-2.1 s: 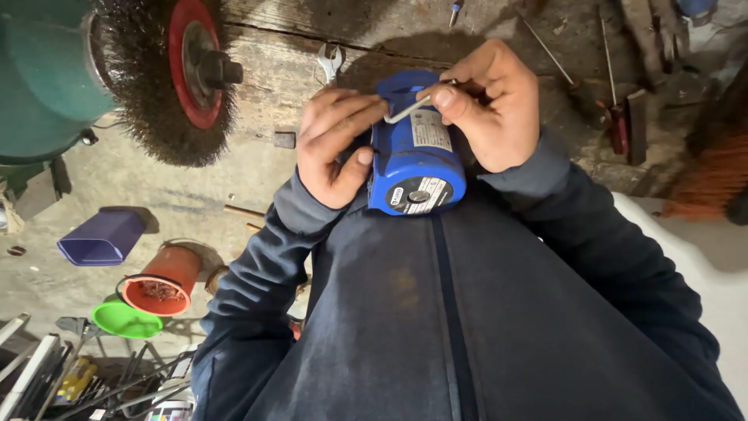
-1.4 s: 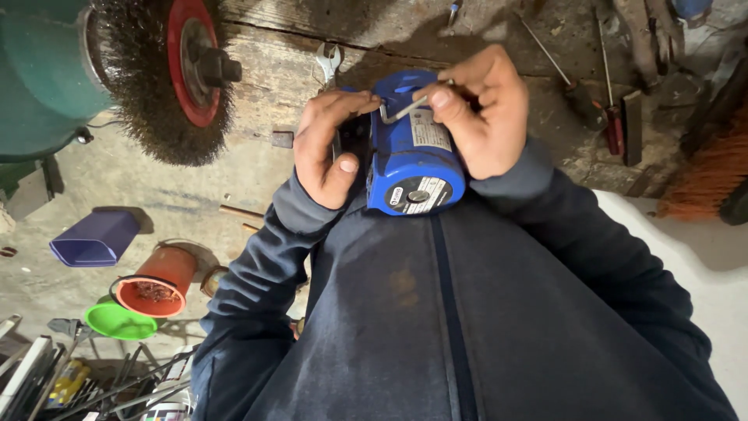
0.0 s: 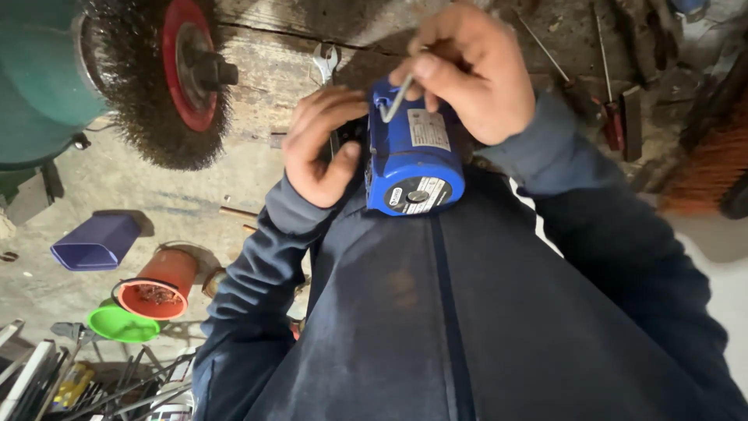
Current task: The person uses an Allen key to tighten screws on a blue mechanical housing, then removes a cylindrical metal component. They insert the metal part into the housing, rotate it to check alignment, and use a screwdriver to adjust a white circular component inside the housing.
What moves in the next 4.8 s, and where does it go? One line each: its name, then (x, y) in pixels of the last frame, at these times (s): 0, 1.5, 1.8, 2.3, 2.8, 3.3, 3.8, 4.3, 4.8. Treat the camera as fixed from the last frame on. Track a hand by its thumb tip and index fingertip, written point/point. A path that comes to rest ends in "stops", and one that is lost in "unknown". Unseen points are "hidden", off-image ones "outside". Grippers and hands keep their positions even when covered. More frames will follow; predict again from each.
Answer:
silver Allen key: (400, 96) hidden hidden hidden (388, 107) (412, 107) (403, 108) (407, 113) (411, 117)
blue pump housing: (413, 150) (422, 183) (417, 170) (419, 182) (410, 160) (411, 153) (411, 157) (418, 176) (415, 158)
left hand: (355, 146)/(361, 107) (320, 104)/(328, 80) (336, 109)/(341, 95) (346, 127)/(346, 106) (355, 141)/(363, 115) (358, 147)/(369, 107) (345, 147)/(362, 107) (310, 129)/(317, 119) (363, 131)/(374, 110)
right hand: (418, 71)/(417, 60) (304, 125)/(290, 115) (323, 116)/(312, 107) (317, 140)/(311, 129) (407, 84)/(402, 79) (449, 87)/(449, 76) (433, 69)/(447, 65) (318, 131)/(297, 120) (442, 99)/(440, 85)

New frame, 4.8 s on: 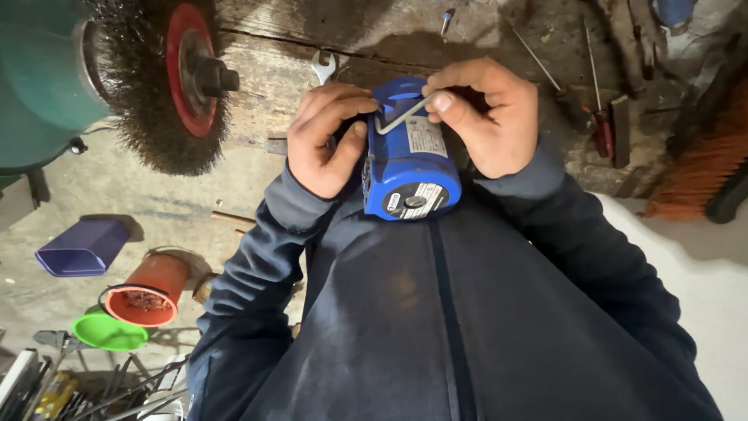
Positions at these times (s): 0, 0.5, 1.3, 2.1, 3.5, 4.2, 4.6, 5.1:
silver Allen key: (407, 113) (408, 113) hidden (390, 130) hidden (413, 114) (412, 119) (406, 115)
blue pump housing: (410, 154) (409, 153) (408, 193) (402, 154) (406, 190) (406, 161) (406, 161) (402, 150)
left hand: (359, 127)/(370, 106) (360, 130)/(369, 107) (292, 95)/(301, 72) (361, 140)/(364, 108) (290, 128)/(297, 121) (395, 142)/(392, 131) (390, 140)/(391, 127) (357, 135)/(363, 97)
right hand: (437, 96)/(435, 82) (446, 91)/(446, 80) (303, 141)/(286, 138) (425, 116)/(423, 103) (305, 129)/(291, 132) (423, 120)/(427, 109) (429, 108)/(430, 108) (441, 99)/(438, 104)

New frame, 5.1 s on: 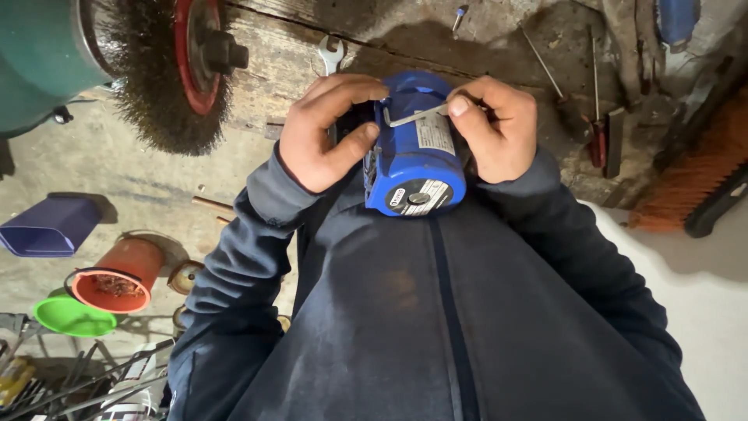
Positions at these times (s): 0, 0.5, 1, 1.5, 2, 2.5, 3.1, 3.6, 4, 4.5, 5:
silver Allen key: (418, 115) (419, 111) (405, 101) (378, 124) (398, 116) (416, 109) (414, 114) (415, 111) (405, 112) (364, 143) (411, 110)
blue pump housing: (414, 150) (413, 149) (411, 151) (411, 165) (410, 180) (410, 155) (410, 154) (412, 154) (411, 154) (416, 175) (411, 150)
left hand: (371, 131)/(380, 93) (371, 132)/(379, 97) (364, 120)/(371, 92) (298, 70)/(315, 60) (313, 74)/(329, 72) (332, 75)/(344, 68) (336, 75)/(346, 68) (338, 77)/(347, 71) (338, 77)/(347, 72) (340, 93)/(339, 75) (334, 74)/(344, 68)
right hand: (455, 101)/(452, 106) (460, 98)/(453, 103) (432, 76)/(439, 72) (339, 114)/(350, 99) (319, 138)/(293, 122) (441, 90)/(443, 91) (442, 95)/(445, 100) (439, 93)/(445, 91) (424, 88)/(437, 85) (320, 124)/(320, 113) (442, 89)/(438, 86)

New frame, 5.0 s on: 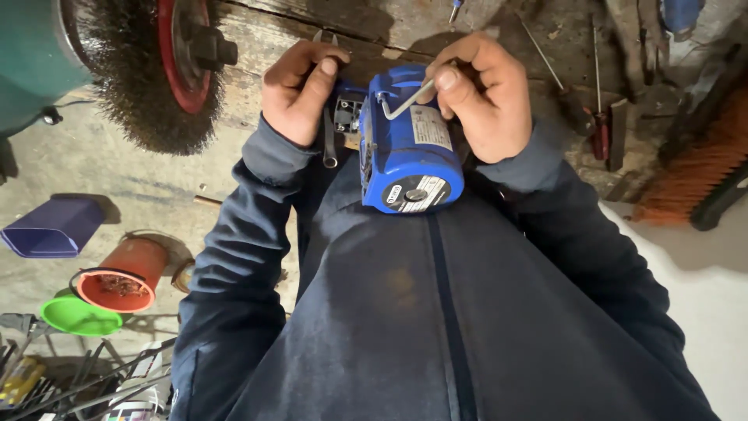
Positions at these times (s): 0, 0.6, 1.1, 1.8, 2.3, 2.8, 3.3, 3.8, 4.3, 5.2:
silver Allen key: (410, 101) (409, 101) (382, 106) hidden hidden (358, 130) (421, 109) (412, 110) (418, 117) hidden
blue pump housing: (410, 143) (412, 144) (413, 158) (413, 186) (412, 187) (415, 178) (415, 149) (414, 149) (415, 150) (419, 191)
left hand: (330, 64)/(340, 58) (332, 67)/(342, 60) (332, 70)/(343, 63) (342, 94)/(337, 74) (347, 97)/(338, 69) (341, 90)/(344, 78) (340, 75)/(347, 66) (338, 74)/(347, 66) (338, 76)/(347, 68) (350, 103)/(345, 71)
right hand: (443, 78)/(438, 75) (445, 78)/(442, 76) (384, 66)/(385, 58) (312, 140)/(309, 130) (310, 148)/(313, 137) (318, 102)/(313, 93) (455, 76)/(449, 79) (440, 84)/(444, 87) (448, 98)/(465, 102) (306, 140)/(314, 121)

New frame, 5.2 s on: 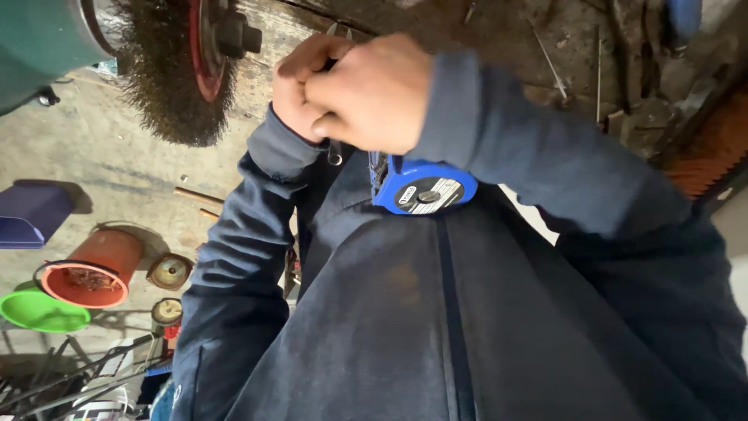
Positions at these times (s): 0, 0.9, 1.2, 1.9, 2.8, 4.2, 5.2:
silver Allen key: hidden (439, 90) (418, 98) (418, 100) (417, 110) stops
blue pump housing: (422, 181) (413, 137) (413, 138) stops
left hand: (355, 87)/(352, 53) (340, 53)/(348, 44) (340, 54)/(348, 46) stops
right hand: (311, 122)/(319, 103) (473, 57)/(473, 50) (443, 77)/(457, 71) (445, 84)/(464, 73) (446, 99)/(484, 100) (455, 88)/(454, 85) (464, 93)/(475, 87)

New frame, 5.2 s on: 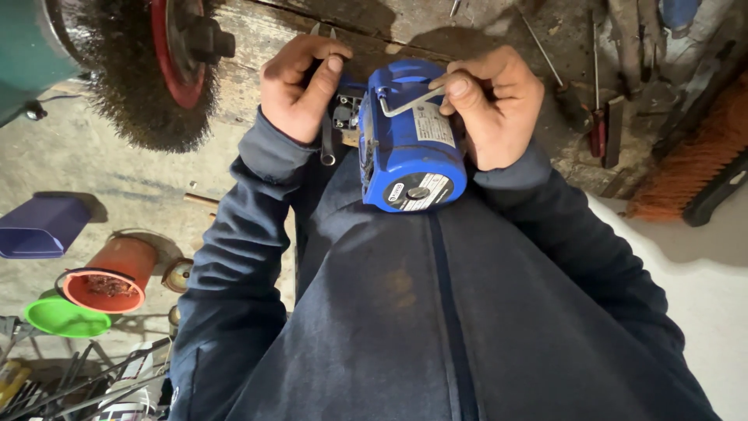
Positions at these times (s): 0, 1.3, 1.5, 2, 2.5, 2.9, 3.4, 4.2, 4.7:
silver Allen key: (414, 103) (359, 129) (430, 91) (429, 94) (417, 111) (406, 126) (537, 114) (522, 81) hidden
blue pump housing: (411, 139) (404, 177) (418, 143) (412, 140) (396, 167) (401, 166) (412, 134) (429, 137) (499, 111)
left hand: (334, 59)/(341, 52) (331, 93)/(342, 80) (361, 87)/(375, 67) (361, 95)/(388, 78) (309, 75)/(323, 47) (327, 85)/(335, 58) (362, 91)/(383, 63) (396, 99)/(402, 59) (474, 194)/(540, 137)
right hand: (455, 84)/(468, 77) (313, 99)/(305, 90) (465, 46)/(460, 40) (460, 72)/(458, 69) (325, 71)/(326, 52) (346, 107)/(337, 95) (566, 64)/(551, 56) (519, 86)/(526, 73) (597, 108)/(626, 88)

